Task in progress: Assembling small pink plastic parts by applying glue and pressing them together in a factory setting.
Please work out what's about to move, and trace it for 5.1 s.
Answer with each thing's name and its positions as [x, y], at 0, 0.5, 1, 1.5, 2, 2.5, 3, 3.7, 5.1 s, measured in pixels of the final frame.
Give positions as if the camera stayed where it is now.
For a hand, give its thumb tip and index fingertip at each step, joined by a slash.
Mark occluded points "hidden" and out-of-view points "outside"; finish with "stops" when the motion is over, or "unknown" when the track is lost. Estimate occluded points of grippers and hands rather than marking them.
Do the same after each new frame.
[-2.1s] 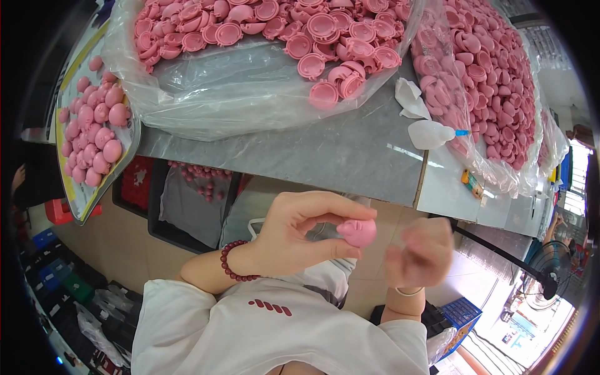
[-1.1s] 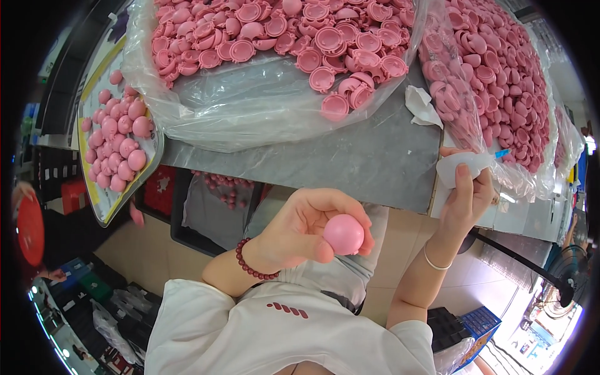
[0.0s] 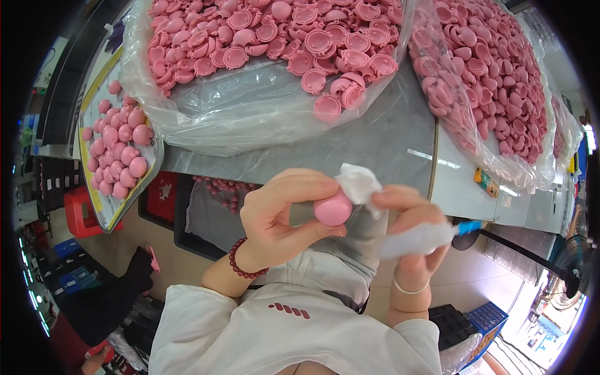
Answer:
white glue bottle with blue nozzle: [419, 240] [390, 222] [436, 154] [412, 219] [402, 221] [408, 211] [406, 211] [405, 211] [409, 214]
crumpled white tissue: [359, 184] [349, 167] [413, 104] stops
orange and green lighter: [486, 183] [486, 183] [486, 183] [486, 183] [490, 180] [425, 232] [427, 227] [428, 227] [474, 181]
pink plastic ball: [333, 208] [340, 204] [215, 156] hidden hidden hidden hidden hidden hidden
left hand: [341, 231]/[331, 188] [343, 221]/[336, 188] [229, 160]/[212, 145] [330, 200]/[327, 153] [392, 225]/[397, 214] [399, 215]/[402, 203] [399, 217]/[402, 208] [396, 218]/[399, 209] [402, 220]/[400, 211]
right hand: [398, 261]/[394, 223] [379, 238]/[379, 208] [432, 151]/[434, 132] [401, 230]/[407, 202] [484, 184]/[489, 184] [435, 227]/[419, 232] [437, 225]/[423, 227] [438, 224]/[424, 227] [469, 234]/[472, 233]

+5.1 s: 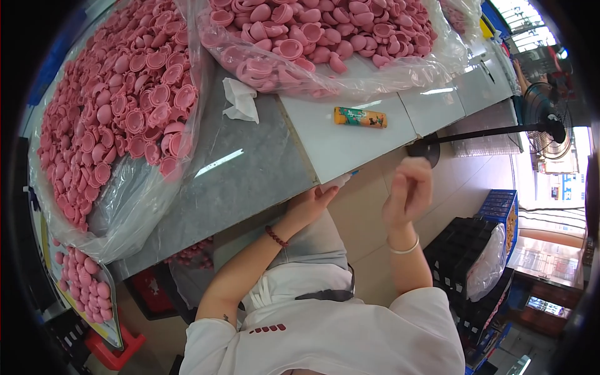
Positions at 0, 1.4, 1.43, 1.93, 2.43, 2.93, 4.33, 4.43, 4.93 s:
white glue bottle with blue nozzle: [337, 182] [311, 232] [302, 246] [298, 244] [279, 294] [269, 288] [256, 149] stops
pink rimmed half shell: [170, 168] [201, 252] [216, 254] [260, 250] [260, 251] [262, 252] [240, 267] [238, 271] [244, 259]
left hand: [335, 191]/[330, 183] [185, 243]/[167, 228] [206, 250]/[189, 234] [261, 277]/[243, 228] [264, 283]/[240, 239] [267, 282]/[243, 241] [228, 287]/[217, 246] [227, 297]/[219, 249] [230, 290]/[229, 236]
right hand: [394, 169]/[397, 166] [355, 229]/[324, 166] [347, 243]/[313, 176] [336, 241]/[328, 180] [354, 328]/[299, 248] [336, 322]/[300, 242] [353, 103]/[374, 66] [375, 70]/[388, 43] [375, 54]/[378, 37]

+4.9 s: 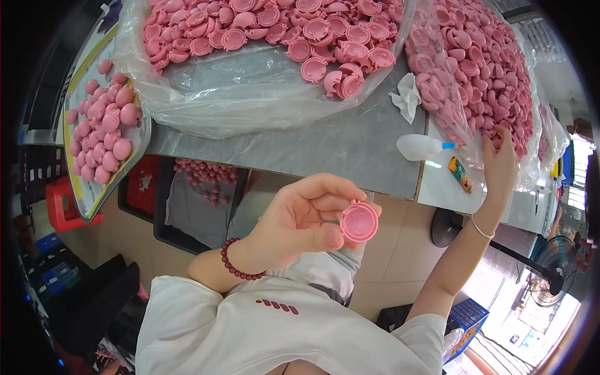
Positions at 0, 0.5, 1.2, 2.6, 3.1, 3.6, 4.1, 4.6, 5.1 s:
white glue bottle with blue nozzle: [419, 147] [419, 147] [419, 147] [419, 147] [439, 162] [437, 166] [431, 167] [404, 220] [456, 246]
pink rimmed half shell: [358, 222] [349, 220] [359, 219] [345, 216] [331, 202] [101, 119] hidden hidden hidden
pink domed cap: hidden [482, 166] [437, 173] [351, 218] [331, 200] [101, 117] hidden hidden hidden
pink rimmed half shell: [233, 39] [233, 39] [233, 39] [233, 39] [233, 39] [233, 39] [229, 43] [353, 214] [365, 222]
left hand: [341, 243]/[354, 193] [324, 228]/[352, 192] [344, 242]/[352, 190] [345, 248]/[352, 197] [295, 194]/[342, 197] [115, 118]/[99, 106] [235, 67]/[238, 54] [342, 225]/[351, 211] [354, 246]/[365, 190]
right hand: [489, 139]/[497, 129] [486, 163]/[482, 154] [445, 188]/[446, 173] [427, 172]/[458, 149] [431, 160]/[435, 149] [427, 166]/[431, 153] [425, 166]/[424, 155] [395, 237]/[384, 203] [442, 288]/[457, 222]

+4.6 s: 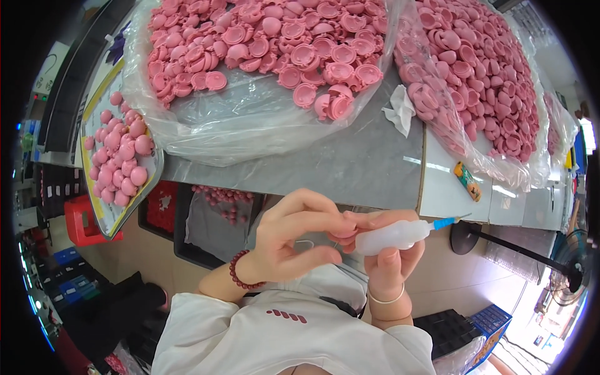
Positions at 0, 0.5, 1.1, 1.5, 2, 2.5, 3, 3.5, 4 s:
white glue bottle with blue nozzle: [394, 236] [444, 261] [415, 286] [422, 283] [417, 279] [409, 149] stops
pink rimmed half shell: [345, 232] [358, 239] [354, 238] [354, 239] [350, 229] [344, 247] [351, 240] [348, 235] [346, 230]
pink domed cap: hidden hidden hidden hidden hidden hidden hidden [488, 155] [429, 180]
left hand: [338, 242]/[345, 229] [349, 262]/[360, 209] [344, 266]/[348, 218] [343, 269]/[348, 219] [339, 248]/[344, 222] [331, 263]/[342, 217] [340, 257]/[355, 212] [333, 249]/[351, 204] [337, 249]/[345, 200]
right hand: [389, 253]/[379, 220] [435, 302]/[450, 235] [403, 328]/[407, 257] [409, 328]/[418, 252] [415, 331]/[419, 246] [413, 163]/[435, 140] [482, 148]/[489, 140] [484, 160]/[482, 159] [442, 186]/[448, 176]

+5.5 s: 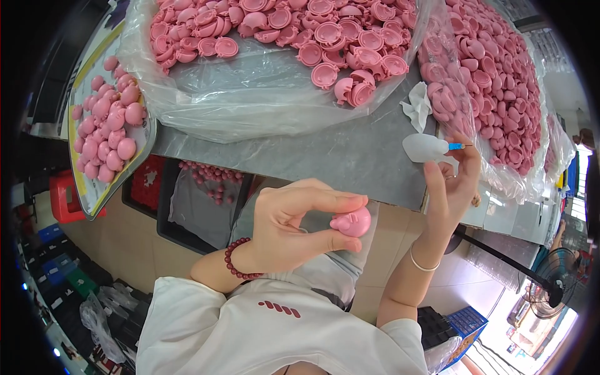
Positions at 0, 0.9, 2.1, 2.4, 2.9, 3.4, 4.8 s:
white glue bottle with blue nozzle: [426, 147] [441, 160] [470, 215] [423, 258] [448, 246] [424, 282] [444, 152]
pink rimmed half shell: [350, 222] [315, 227] hidden hidden hidden hidden hidden
pink domed cap: [357, 221] [315, 225] hidden hidden hidden hidden hidden
pink rimmed half shell: hidden hidden [343, 169] [368, 239] [357, 224] [356, 225] [339, 234]
left hand: [351, 250]/[357, 200] [308, 259]/[327, 209] [308, 172]/[328, 162] [354, 260]/[356, 208] [346, 249]/[354, 201] [345, 253]/[347, 203] [319, 249]/[322, 199]
right hand: [432, 159]/[458, 139] [434, 157]/[437, 141] [465, 218]/[444, 187] [410, 278]/[392, 237] [447, 260]/[449, 208] [405, 318]/[410, 250] [442, 161]/[461, 148]

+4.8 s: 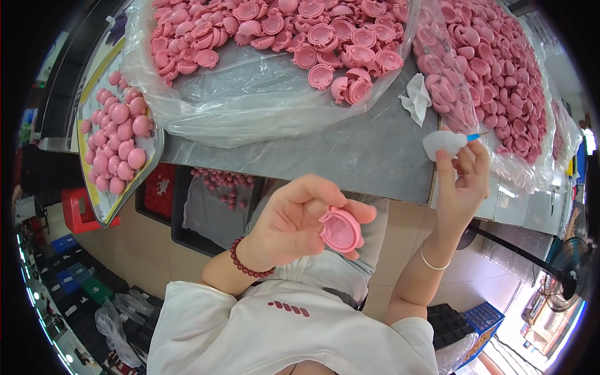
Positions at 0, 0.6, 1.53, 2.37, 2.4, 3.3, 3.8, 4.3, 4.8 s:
white glue bottle with blue nozzle: [445, 143] [441, 142] [441, 142] [441, 142] [441, 142] [441, 142] [462, 164] [458, 165] [463, 171]
pink rimmed half shell: [340, 230] [347, 216] [357, 216] [376, 235] [376, 235] [362, 222] [343, 214] [325, 232] hidden
pink domed cap: hidden hidden [451, 184] [386, 234] [386, 234] [369, 220] [343, 212] [325, 231] hidden
left hand: [321, 246]/[323, 197] [326, 237]/[344, 184] [344, 237]/[349, 184] [369, 253]/[377, 216] [369, 253]/[378, 216] [363, 246]/[364, 204] [317, 229]/[352, 204] [322, 262]/[326, 207] [185, 84]/[184, 72]
right hand: [445, 153]/[464, 139] [493, 142]/[501, 131] [469, 192]/[465, 173] [374, 248]/[394, 216] [374, 247]/[394, 216] [452, 161]/[476, 145] [459, 161]/[461, 151] [458, 165]/[456, 153] [458, 166]/[457, 156]

